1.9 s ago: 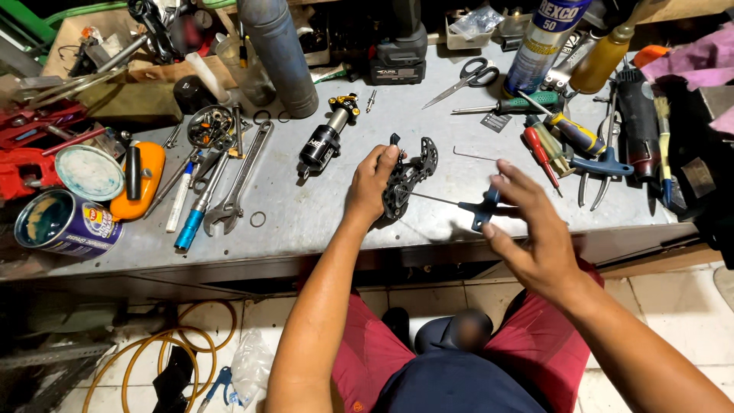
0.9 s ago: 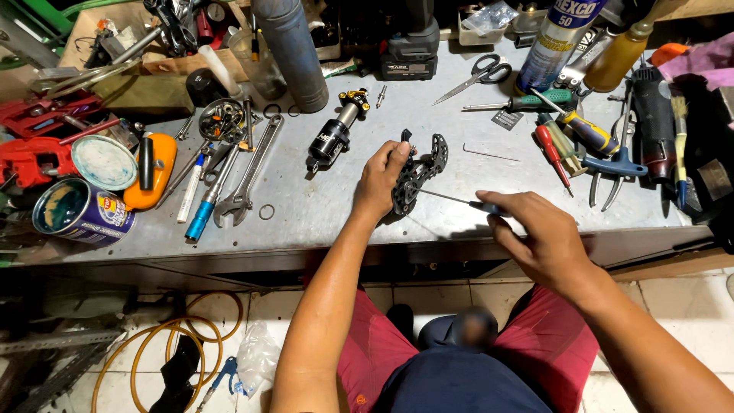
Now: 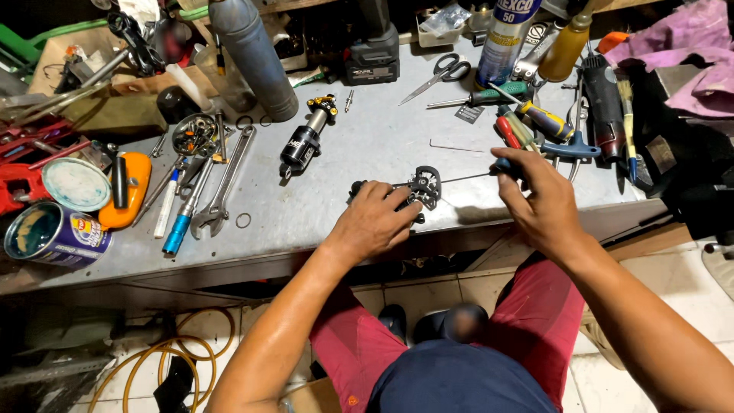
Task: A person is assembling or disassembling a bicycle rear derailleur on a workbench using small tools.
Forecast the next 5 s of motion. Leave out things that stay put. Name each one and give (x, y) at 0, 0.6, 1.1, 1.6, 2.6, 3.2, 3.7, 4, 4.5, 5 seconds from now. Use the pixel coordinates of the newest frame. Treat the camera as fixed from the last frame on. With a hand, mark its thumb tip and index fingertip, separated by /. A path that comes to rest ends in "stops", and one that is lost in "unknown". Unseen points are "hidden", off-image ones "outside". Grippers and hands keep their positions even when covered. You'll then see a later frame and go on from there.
black bicycle rear derailleur: (411, 189) (413, 188) (420, 188) (421, 187) (410, 189) (412, 192) (418, 190) (420, 191) (414, 192) (396, 185)
blue T-handle hex key: (495, 170) (456, 151) (446, 142) (435, 145) (407, 142) (400, 135) (424, 159) (413, 150) (393, 134) (464, 87)
left hand: (413, 222)/(420, 204) (425, 219)/(420, 203) (428, 219)/(419, 208) (427, 217)/(413, 209) (424, 218)/(412, 209) (422, 218)/(410, 209) (423, 222)/(411, 207) (420, 217)/(409, 207) (422, 217)/(407, 206) (392, 151)/(402, 161)
right hand: (501, 174)/(499, 152) (453, 154)/(446, 138) (446, 142)/(441, 129) (433, 142)/(434, 132) (395, 127)/(421, 140) (415, 128)/(400, 107) (415, 161)/(405, 158) (394, 138)/(413, 141) (394, 123)/(386, 127) (459, 87)/(451, 82)

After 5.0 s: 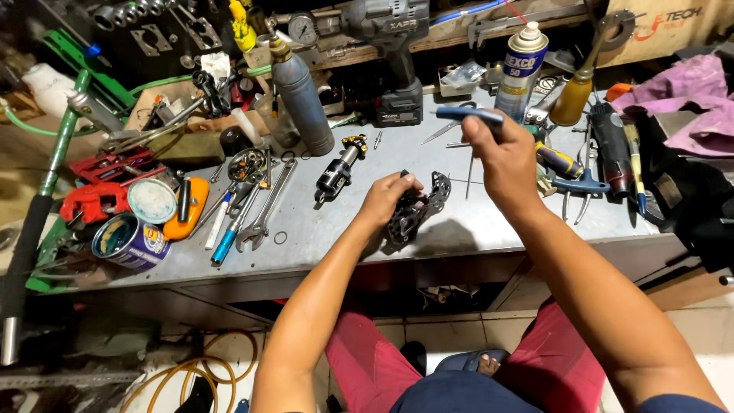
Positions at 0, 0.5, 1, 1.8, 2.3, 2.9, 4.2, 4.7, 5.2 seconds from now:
blue T-handle hex key: (471, 122) (465, 181) (436, 162) (408, 163) (405, 157) (408, 154) (423, 155) (413, 155) (411, 155)
left hand: (413, 177)/(422, 187) (397, 175)/(398, 170) (398, 218)/(380, 188) (400, 219)/(391, 185) (391, 191)/(398, 188) (398, 186)/(397, 183) (405, 188)/(401, 189) (396, 190)/(396, 187) (395, 189)/(391, 186)
right hand: (466, 121)/(461, 118) (457, 190)/(459, 180) (429, 171)/(432, 161) (403, 169)/(403, 151) (396, 167)/(395, 140) (403, 170)/(405, 171) (415, 188)/(418, 178) (396, 174)/(401, 175) (394, 173)/(399, 173)

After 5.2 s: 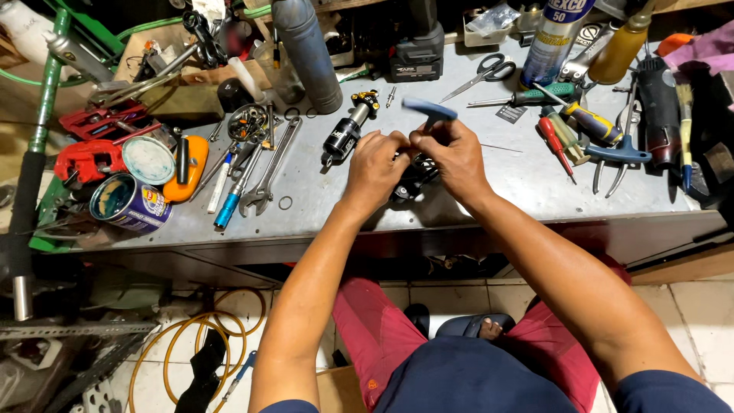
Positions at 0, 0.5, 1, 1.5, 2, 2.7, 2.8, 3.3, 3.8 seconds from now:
black bicycle rear derailleur: (417, 173) (408, 173) (410, 174) (410, 176) (410, 177) (424, 172) (429, 169) (439, 173) (447, 174)
blue T-handle hex key: (430, 114) (426, 114) (432, 116) (445, 123) (459, 132) (447, 110) (455, 109) stops
left hand: (408, 152)/(404, 148) (392, 174)/(387, 152) (406, 186)/(398, 154) (407, 184)/(401, 158) (396, 168)/(401, 157) (409, 166)/(414, 157) (415, 164)/(418, 156) (417, 169)/(420, 161) (419, 163)/(422, 157)
right hand: (410, 134)/(414, 134) (411, 140)/(418, 135) (409, 138)/(405, 126) (410, 140)/(409, 135) (414, 137)/(411, 129) (424, 138)/(419, 125) (433, 136)/(426, 121) (496, 183)/(495, 168) (518, 316)/(513, 308)

